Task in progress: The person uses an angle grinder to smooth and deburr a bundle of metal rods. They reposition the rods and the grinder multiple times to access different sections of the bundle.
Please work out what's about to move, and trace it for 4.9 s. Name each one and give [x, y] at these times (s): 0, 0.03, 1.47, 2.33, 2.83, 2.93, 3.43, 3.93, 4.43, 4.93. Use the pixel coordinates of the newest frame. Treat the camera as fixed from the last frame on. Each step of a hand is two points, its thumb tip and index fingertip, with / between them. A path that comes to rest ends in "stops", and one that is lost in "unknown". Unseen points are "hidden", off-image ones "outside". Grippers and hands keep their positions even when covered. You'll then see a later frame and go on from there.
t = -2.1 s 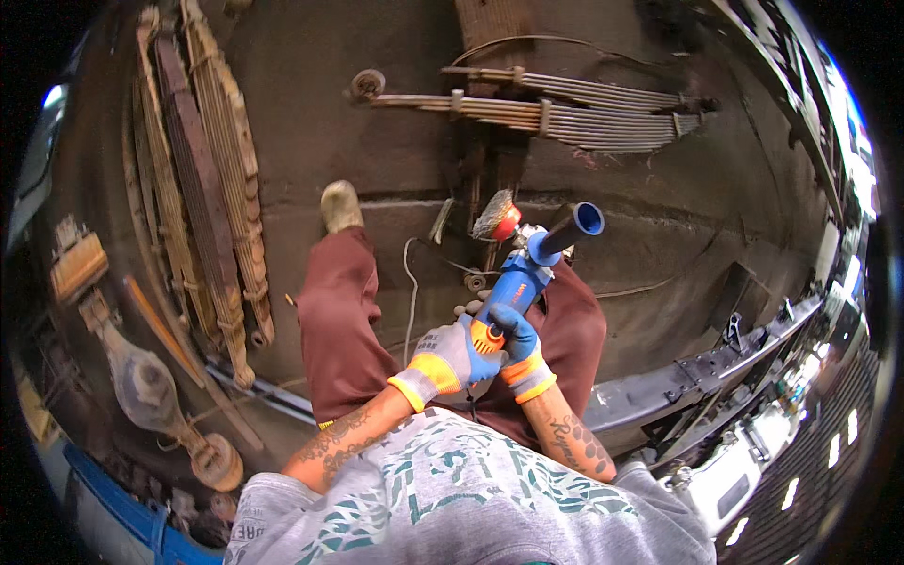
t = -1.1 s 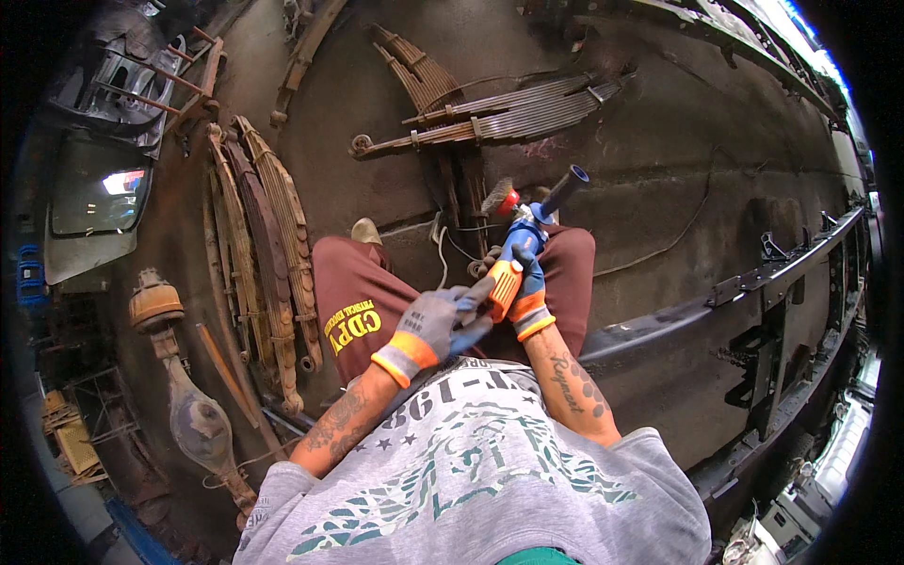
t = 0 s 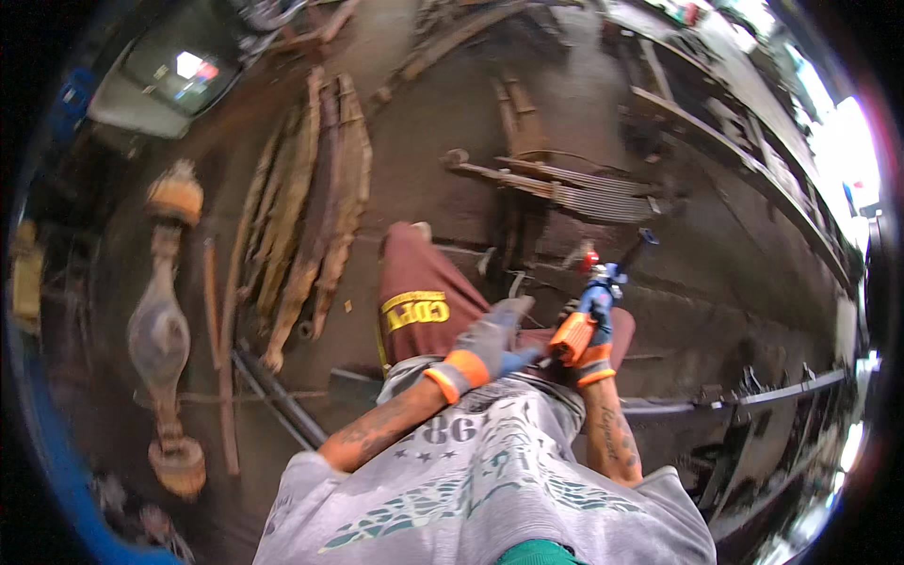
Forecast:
blue and orange angle grinder with wire cup brush: [593, 301] [591, 302] [605, 270] [695, 243] [767, 312] [777, 324] [815, 379] [771, 268] [642, 165] [599, 212]
left hand: [536, 350]/[532, 303] [530, 342]/[521, 296] [550, 321]/[590, 312] [509, 354]/[522, 329] [572, 222]/[567, 221] [630, 210]/[624, 215] [401, 18]/[401, 9] [347, 80]/[365, 63] [397, 212]/[396, 211] [391, 178]/[396, 180]
right hand: [601, 301]/[571, 307] [604, 303]/[573, 309] [608, 282]/[584, 272] [709, 255]/[688, 235] unknown

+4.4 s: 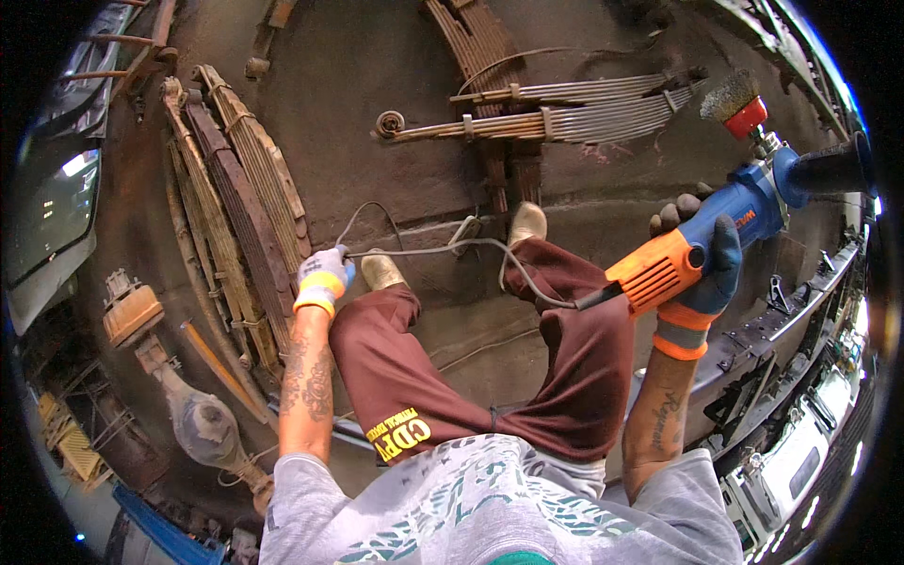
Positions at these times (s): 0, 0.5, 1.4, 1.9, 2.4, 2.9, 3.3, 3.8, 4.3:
blue and orange angle grinder with wire cup brush: [727, 219] [635, 234] [614, 245] [637, 264] [585, 215] [597, 203] [585, 176] [588, 201] [592, 206]
partly polished steel leaf spring bundle: [558, 117] [558, 117] [558, 117] [558, 117] [547, 122] [555, 117] [547, 117] [548, 113] [526, 97]
left hand: [348, 262]/[346, 252] [319, 218]/[327, 212] [433, 155]/[438, 122] [396, 108]/[372, 99] [374, 117]/[378, 118] [380, 114]/[385, 116] [357, 132]/[366, 119] [372, 126]/[389, 122] [346, 112]/[368, 105]
right hand: [727, 225]/[699, 185] [613, 226]/[616, 218] [609, 242]/[615, 221] [630, 263]/[646, 236] [585, 213]/[582, 205] [591, 200]/[591, 187] [575, 172]/[579, 161] [584, 196]/[591, 190] [586, 199]/[596, 196]

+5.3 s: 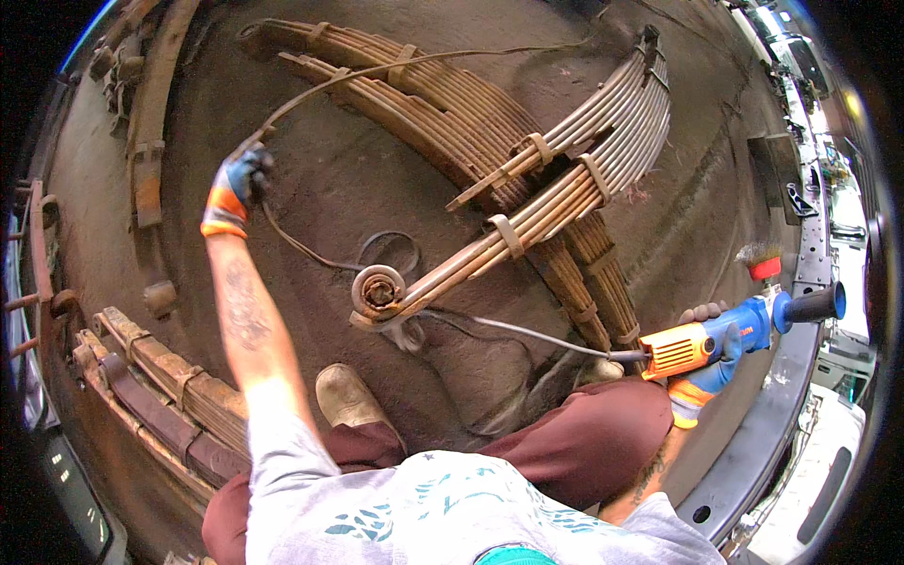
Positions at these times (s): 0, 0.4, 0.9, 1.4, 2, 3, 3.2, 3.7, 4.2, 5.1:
blue and orange angle grinder with wire cup brush: [733, 332] [738, 335] [712, 306] [724, 317] [722, 324] [682, 227] [646, 224] [635, 222] [520, 205] [520, 183]
partly polished steel leaf spring bundle: [579, 172] [579, 172] [579, 172] [585, 167] [549, 128] [544, 119] stops
extension cord with white socket box: [401, 332] [332, 267] [337, 240] stops
left hand: [256, 149]/[263, 141] [255, 114]/[245, 97] [344, 321]/[337, 279] [331, 293]/[368, 287] [275, 180]/[296, 181] [348, 214]/[327, 206] [576, 294]/[572, 247] [593, 335]/[545, 310] [543, 258]/[599, 213] [499, 158]/[483, 141]
right hand: [734, 330]/[724, 303] [738, 340]/[722, 312] [716, 307]/[698, 284] [724, 315]/[712, 299] [725, 321]/[712, 302] [678, 228]/[659, 204] [638, 226]/[621, 203] [625, 234]/[601, 205] [487, 253]/[494, 218] [467, 210]/[474, 183]

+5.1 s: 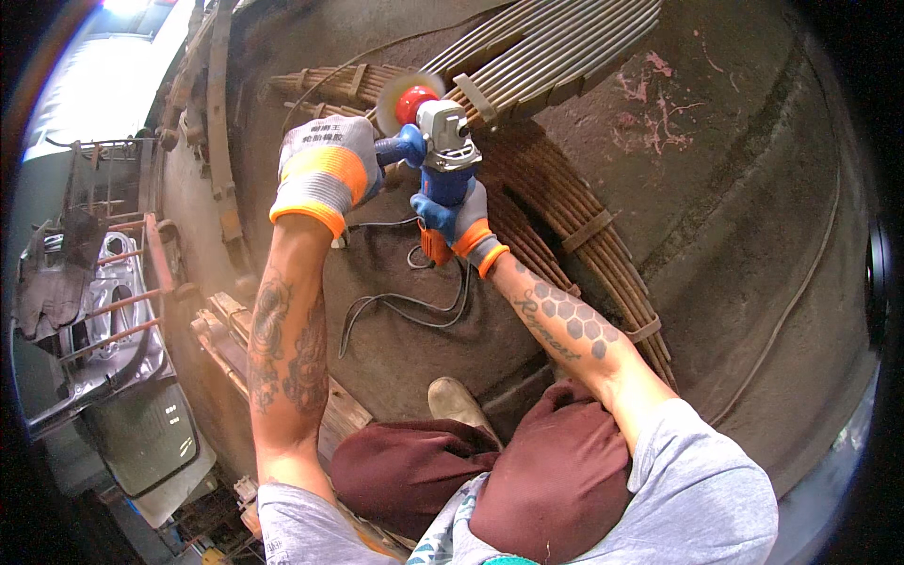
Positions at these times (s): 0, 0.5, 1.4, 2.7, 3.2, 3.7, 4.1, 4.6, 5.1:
blue and orange angle grinder with wire cup brush: [446, 167] [431, 182] [445, 169] [444, 167] [422, 184] [429, 186] [405, 194] stops
left hand: [361, 162]/[360, 150] [345, 193]/[345, 184] [360, 180]/[363, 170] [353, 167]/[358, 155] [344, 199]/[342, 182] [350, 202]/[352, 183] [330, 224]/[329, 203] [335, 238]/[331, 215] [334, 232]/[334, 210]
right hand: [412, 202]/[426, 175] [405, 216]/[417, 193] [419, 205]/[435, 179] [413, 202]/[429, 176] [396, 219]/[411, 185] [405, 217]/[419, 193] [382, 231]/[399, 195] stops

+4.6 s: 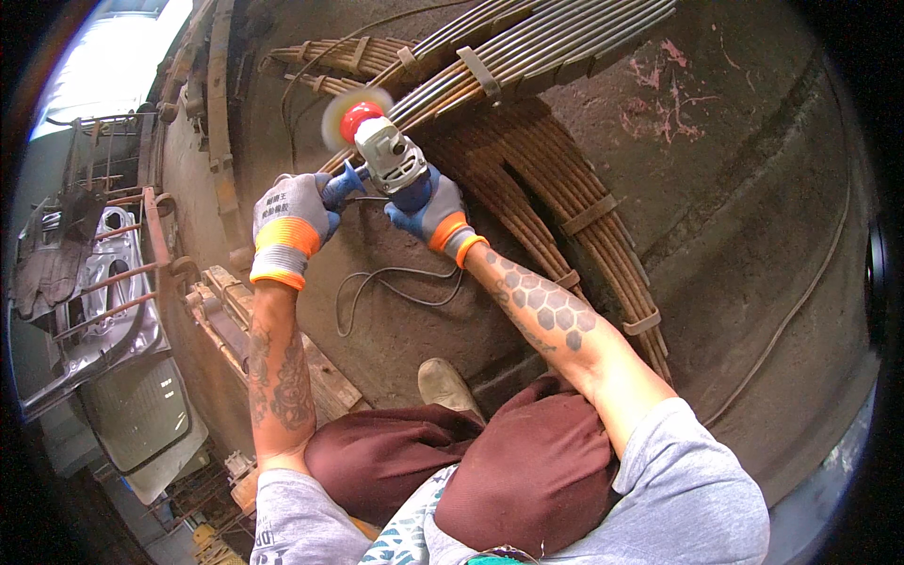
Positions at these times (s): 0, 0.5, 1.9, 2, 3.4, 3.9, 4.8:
blue and orange angle grinder with wire cup brush: [404, 175] [404, 169] [413, 146] [416, 145] [420, 140] stops
left hand: [328, 209]/[325, 185] [327, 203]/[329, 180] [339, 165]/[337, 140] [343, 163]/[340, 139] [358, 146]/[353, 128] [348, 135]/[343, 117] [289, 317]/[259, 302]
right hand: [384, 208]/[396, 164] [382, 203]/[398, 162] [389, 184]/[407, 150] [392, 183]/[410, 151] [401, 171]/[420, 140] [396, 169]/[413, 138] [408, 182]/[422, 157]

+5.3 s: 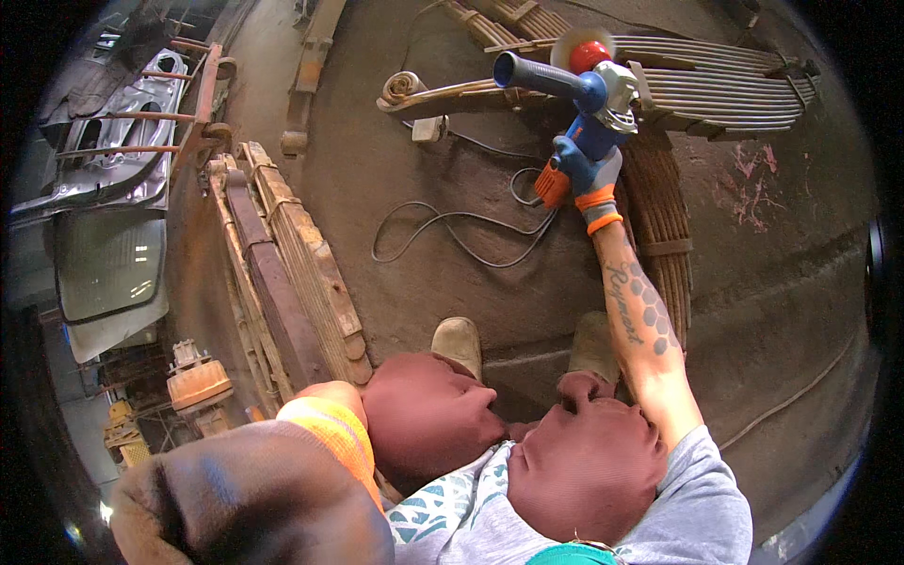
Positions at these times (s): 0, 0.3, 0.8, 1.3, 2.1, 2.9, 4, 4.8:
blue and orange angle grinder with wire cup brush: [597, 127] [603, 124] [592, 100] [596, 126] hidden [593, 115] [608, 114] [609, 113]
right hand: [555, 135]/[566, 130] [567, 138]/[576, 136] [571, 141]/[581, 136] [562, 140]/[571, 137] [552, 138]/[566, 130] [548, 122]/[570, 113] [556, 118]/[576, 110] [562, 116]/[580, 110]

